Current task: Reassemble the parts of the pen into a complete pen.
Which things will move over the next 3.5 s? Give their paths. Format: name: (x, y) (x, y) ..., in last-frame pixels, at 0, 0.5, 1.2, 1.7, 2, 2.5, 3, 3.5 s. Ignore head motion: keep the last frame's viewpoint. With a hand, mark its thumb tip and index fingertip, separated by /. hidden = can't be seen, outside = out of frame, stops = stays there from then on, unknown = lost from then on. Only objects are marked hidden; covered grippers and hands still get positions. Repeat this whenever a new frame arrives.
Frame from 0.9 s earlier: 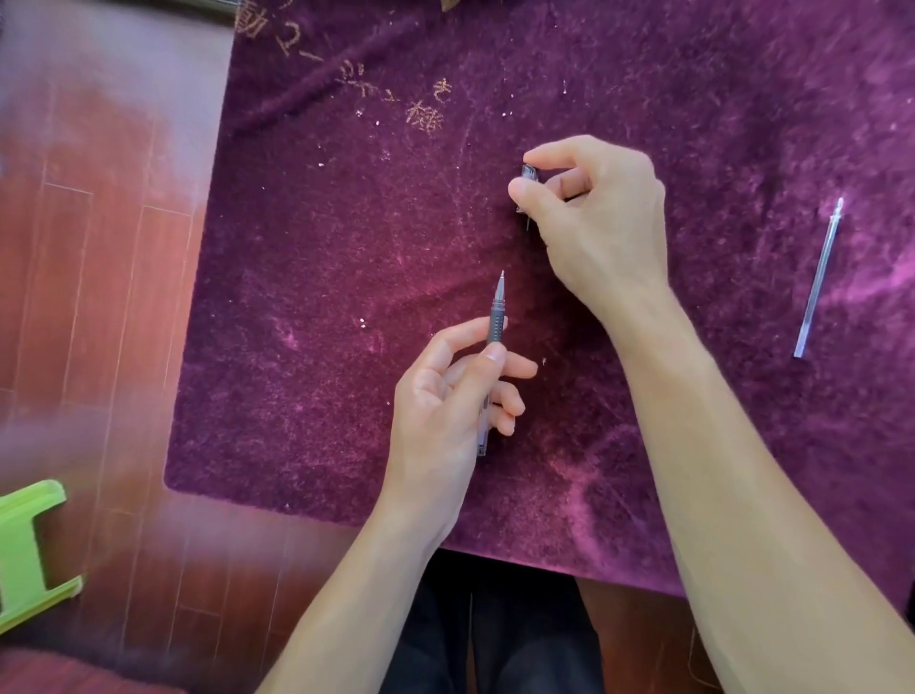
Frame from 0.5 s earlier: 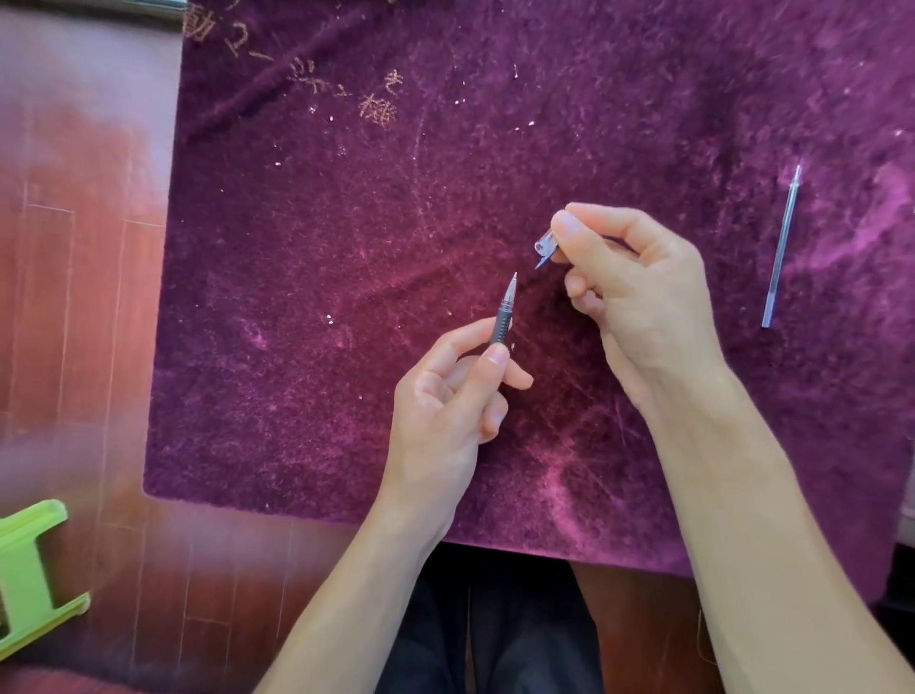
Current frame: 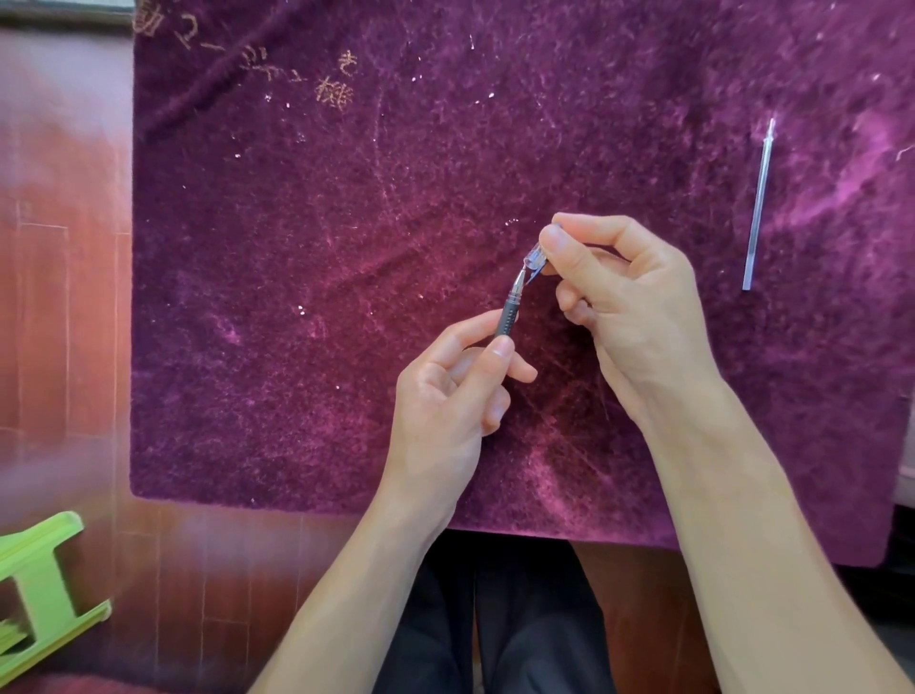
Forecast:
pen body with black grip: (499, 351) (503, 351) (492, 345) (480, 357) (479, 352) (494, 346) (483, 212) (473, 187)
clear pen cap with clip: (538, 258) (535, 256) (510, 273) (499, 293) (500, 287) (507, 279) (497, 125) (479, 107)
left hand: (501, 345)/(511, 318) (504, 344)/(516, 317) (490, 338)/(496, 325) (480, 350)/(488, 349) (482, 344)/(489, 343) (505, 347)/(495, 327) (495, 187)/(484, 171) (486, 160)/(462, 142)
right hand: (551, 239)/(555, 234) (544, 247)/(545, 232) (519, 272)/(516, 258) (508, 285)/(505, 281) (510, 279)/(508, 273) (532, 265)/(528, 270) (595, 331)/(579, 339) (596, 339)/(580, 350)

